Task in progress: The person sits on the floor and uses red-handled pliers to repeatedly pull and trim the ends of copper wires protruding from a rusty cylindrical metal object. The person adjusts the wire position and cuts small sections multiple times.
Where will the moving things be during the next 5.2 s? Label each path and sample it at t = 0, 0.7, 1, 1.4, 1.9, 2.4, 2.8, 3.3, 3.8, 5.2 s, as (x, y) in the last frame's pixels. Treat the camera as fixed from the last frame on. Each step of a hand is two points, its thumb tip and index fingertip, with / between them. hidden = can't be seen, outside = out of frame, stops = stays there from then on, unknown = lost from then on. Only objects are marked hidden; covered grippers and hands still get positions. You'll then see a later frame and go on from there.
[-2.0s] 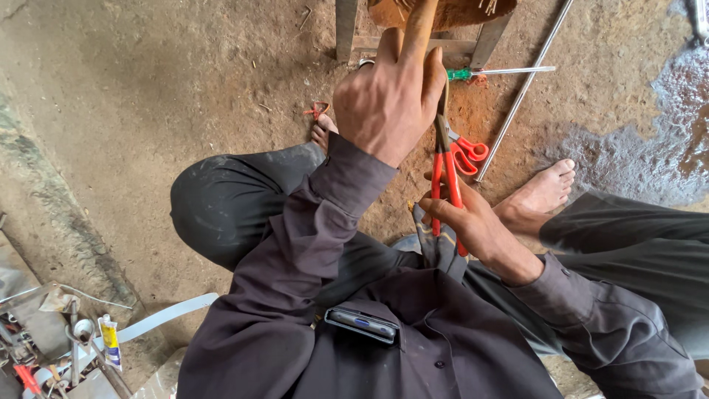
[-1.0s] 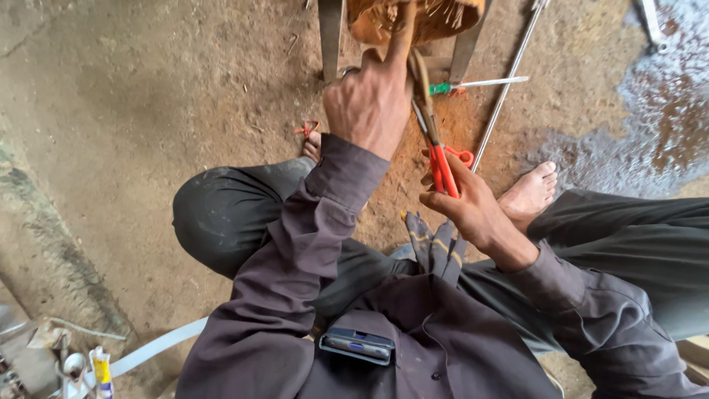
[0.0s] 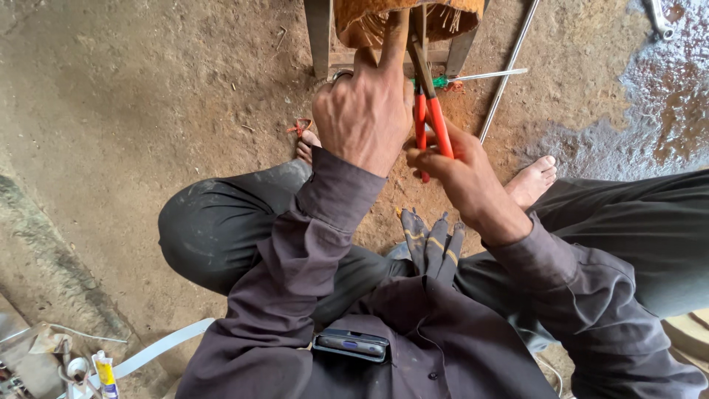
red-handled cutting pliers: (427, 91) (417, 85) (413, 79) (409, 82) (448, 148) (427, 159) (369, 184) (453, 169) (485, 185) (460, 127)
left hand: (397, 68)/(385, 3) (392, 69)/(376, 3) (400, 63)/(375, 13) (389, 63)/(371, 9) (408, 78)/(375, 21) (420, 82)/(396, 24) (442, 118)/(446, 45) unknown
right hand: (415, 155)/(411, 118) (413, 133)/(416, 113) (412, 125)/(418, 87) (404, 128)/(414, 104) (436, 192)/(442, 169) (423, 203)/(431, 167) (369, 221)/(389, 193) (432, 196)/(446, 186) (467, 182)/(456, 184) (472, 212)/(465, 180)

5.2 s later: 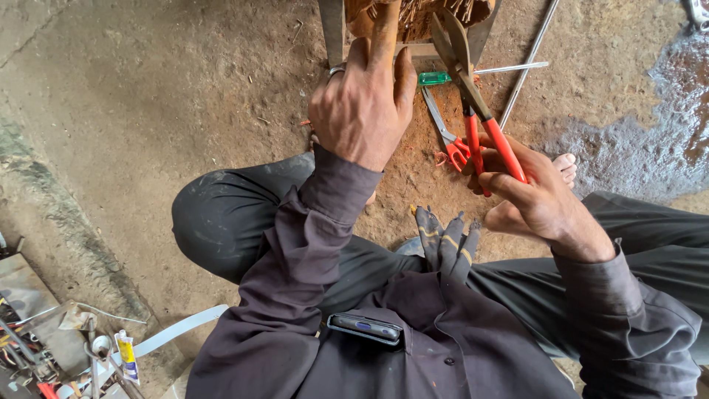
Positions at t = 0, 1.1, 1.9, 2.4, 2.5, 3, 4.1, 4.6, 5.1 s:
red-handled cutting pliers: (477, 111) (441, 85) (444, 78) (432, 72) (430, 75) (458, 95) (447, 115) (471, 131) (468, 129)
left hand: (401, 52)/outside (411, 64)/(403, 4) (415, 66)/(400, 1) (418, 61)/(404, 2) (419, 64)/(408, 4) (415, 52)/(401, 3) (454, 59)/outside (465, 60)/outside (481, 57)/outside
right hand: (487, 201)/(480, 167) (445, 144)/(435, 132) (436, 131)/(435, 110) (421, 126)/(430, 102) (416, 132)/(428, 100) (445, 155)/(455, 123) (440, 174)/(457, 142) (459, 180)/(456, 153) (457, 182)/(453, 154)

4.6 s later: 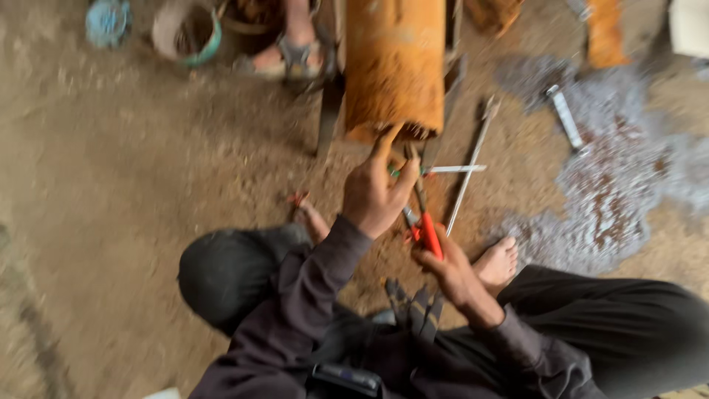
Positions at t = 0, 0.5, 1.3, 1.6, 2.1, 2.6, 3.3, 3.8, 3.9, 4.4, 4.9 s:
red-handled cutting pliers: (425, 214) (423, 212) (413, 224) (410, 223) (415, 187) (409, 193) (408, 173) (405, 182) (404, 179) (407, 173) (410, 190)
left hand: (417, 163)/(396, 121) (429, 162)/(389, 116) (426, 159)/(407, 122) (400, 155)/(387, 125) (393, 150)/(387, 116) (389, 155)/(385, 118) (388, 151)/(381, 116) (388, 150)/(381, 114) (388, 152)/(379, 114) (393, 138)/(377, 102) (384, 133)/(374, 98)
right hand: (418, 253)/(415, 231) (416, 254)/(413, 231) (406, 261)/(404, 236) (405, 263)/(403, 234) (412, 248)/(398, 212) (417, 246)/(381, 230) (396, 227)/(392, 190) (396, 227)/(393, 202) (397, 226)/(393, 199) (401, 214)/(393, 201) (399, 229)/(397, 210)

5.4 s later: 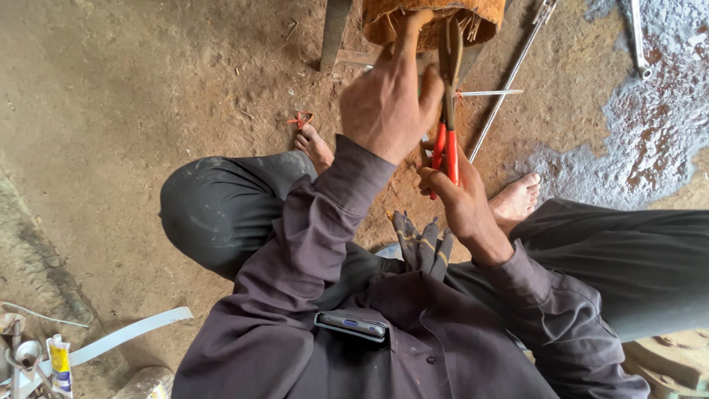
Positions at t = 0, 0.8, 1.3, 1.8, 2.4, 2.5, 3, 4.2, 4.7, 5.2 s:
red-handled cutting pliers: (448, 122) (447, 152) (443, 142) (452, 145) (448, 146) (447, 146) (441, 136) (447, 107) (453, 99) (431, 155)
left hand: (426, 65)/(415, 13) (444, 82)/(459, 25) (421, 53)/outside (424, 57)/(403, 15) (423, 62)/(409, 28) (420, 62)/(407, 29) (406, 52)/(400, 52) (411, 63)/(431, 15) (434, 77)/(425, 18) (420, 64)/(430, 11)
right hand: (430, 172)/(428, 145) (430, 186)/(429, 165) (428, 192)/(423, 167) (434, 195)/(429, 165) (432, 196)/(426, 166) (432, 196)/(426, 165) (430, 186)/(424, 157) (436, 153)/(416, 138) (436, 144)/(427, 111) (413, 158)/(411, 138)

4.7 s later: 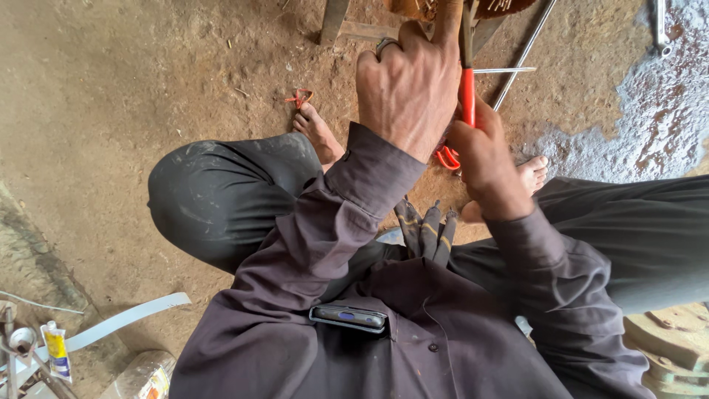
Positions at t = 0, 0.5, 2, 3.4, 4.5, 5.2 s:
red-handled cutting pliers: (468, 71) (440, 133) (450, 154) (444, 111) (456, 65) (441, 124)
left hand: (448, 46)/outside (432, 30)/outside (475, 50)/outside (409, 24)/outside (431, 34)/outside (428, 14)/outside
right hand: (447, 121)/(437, 85) (421, 137)/(418, 115) (430, 162)/(423, 159) (428, 160)/(424, 135) (440, 108)/(431, 87) (422, 151)/(420, 136)

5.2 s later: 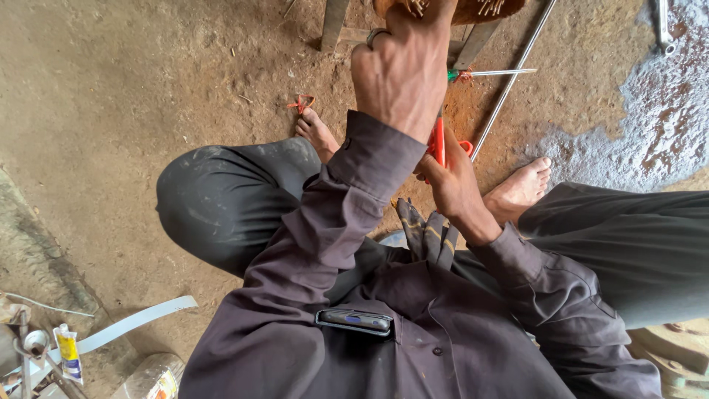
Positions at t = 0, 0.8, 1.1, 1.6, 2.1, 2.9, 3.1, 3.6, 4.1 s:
red-handled cutting pliers: (439, 127) (439, 131) (437, 134) (440, 145) (443, 151) (450, 111) (462, 106) (455, 114) (454, 79)
left hand: (423, 20)/outside (472, 46)/outside (461, 41)/outside (461, 41)/outside (466, 74)/(465, 13) (448, 31)/outside (435, 31)/outside (408, 32)/outside (414, 25)/outside
right hand: (420, 155)/(419, 140) (420, 161)/(424, 136) (418, 161)/(422, 143) (422, 161)/(423, 145) (428, 166)/(425, 158) (438, 153)/(432, 140) (448, 152)/(444, 128) (443, 162)/(438, 136) (437, 131)/(431, 112)

